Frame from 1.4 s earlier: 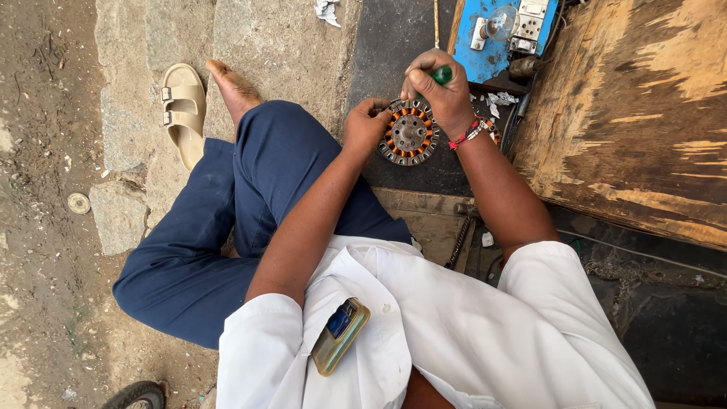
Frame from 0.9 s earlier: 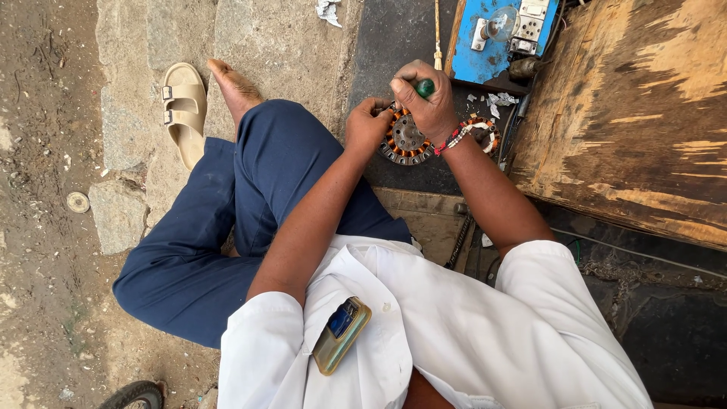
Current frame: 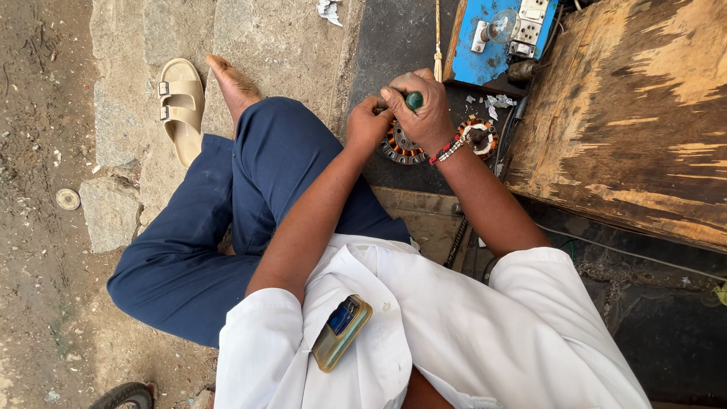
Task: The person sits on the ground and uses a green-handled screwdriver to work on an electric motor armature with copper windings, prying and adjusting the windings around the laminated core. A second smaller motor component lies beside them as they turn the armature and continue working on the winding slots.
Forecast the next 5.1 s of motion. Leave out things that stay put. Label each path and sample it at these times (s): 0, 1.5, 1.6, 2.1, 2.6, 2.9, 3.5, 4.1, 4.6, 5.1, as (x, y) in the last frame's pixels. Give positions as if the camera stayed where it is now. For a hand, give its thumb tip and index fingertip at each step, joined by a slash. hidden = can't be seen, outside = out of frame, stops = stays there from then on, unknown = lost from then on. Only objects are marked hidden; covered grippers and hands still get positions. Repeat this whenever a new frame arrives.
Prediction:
green-handled screwdriver: (407, 103) (445, 86) (442, 86) (467, 106) (481, 140) (483, 156) (442, 159) (453, 155) (500, 120) (422, 94)
left hand: (394, 110)/(389, 108) (386, 109)/(385, 107) (385, 109)/(384, 105) (383, 106)/(384, 103) (373, 105)/(380, 103) (374, 108)/(384, 104) (372, 108)/(379, 104) (365, 101)/(367, 95) (375, 120)/(375, 102) (376, 120)/(377, 105)
right hand: (382, 94)/(390, 96) (438, 71)/(429, 75) (435, 73)/(426, 77) (487, 88)/(473, 90) (514, 125)/(498, 124) (486, 137)/(477, 143) (433, 139)/(428, 149) (445, 135)/(440, 143) (529, 100)/(514, 105) (412, 81)/(407, 85)

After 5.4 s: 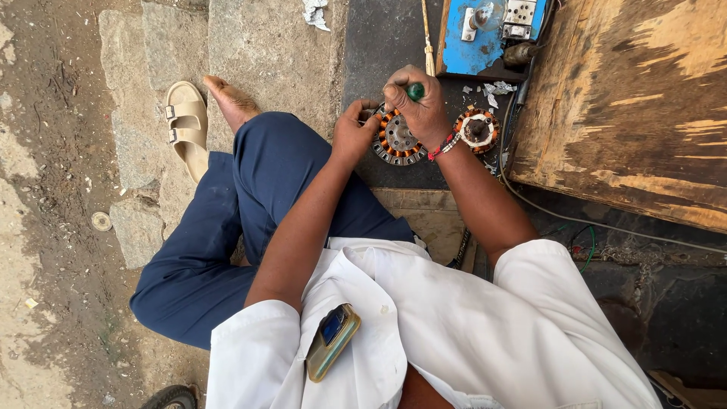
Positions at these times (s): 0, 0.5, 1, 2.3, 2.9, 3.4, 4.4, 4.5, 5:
green-handled screwdriver: (406, 97) (403, 97) (456, 84) (431, 100) (418, 99) (409, 100) (434, 90) stops
left hand: (377, 119)/(374, 105) (378, 117)/(375, 104) (375, 118)/(370, 100) (399, 143)/(379, 94) (414, 141)/(394, 91) (414, 140)/(397, 91) (408, 136)/(391, 88) stops
right hand: (388, 90)/(389, 94) (384, 94)/(387, 98) (473, 69)/(459, 70) (413, 90)/(415, 97) (395, 95)/(405, 99) (386, 107)/(400, 107) (416, 80)/(417, 91) stops

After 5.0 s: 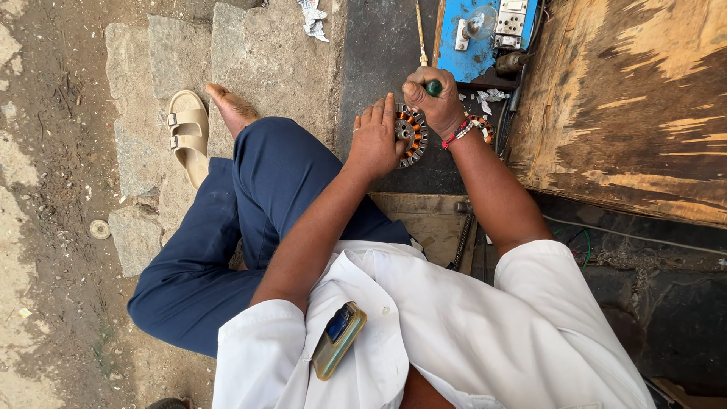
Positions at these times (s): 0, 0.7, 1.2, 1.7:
green-handled screwdriver: (427, 93) (427, 85) (429, 83) (456, 77)
right hand: (406, 86)/(414, 98) (409, 71)/(412, 86) (416, 64)/(420, 81) (452, 52)/(454, 77)

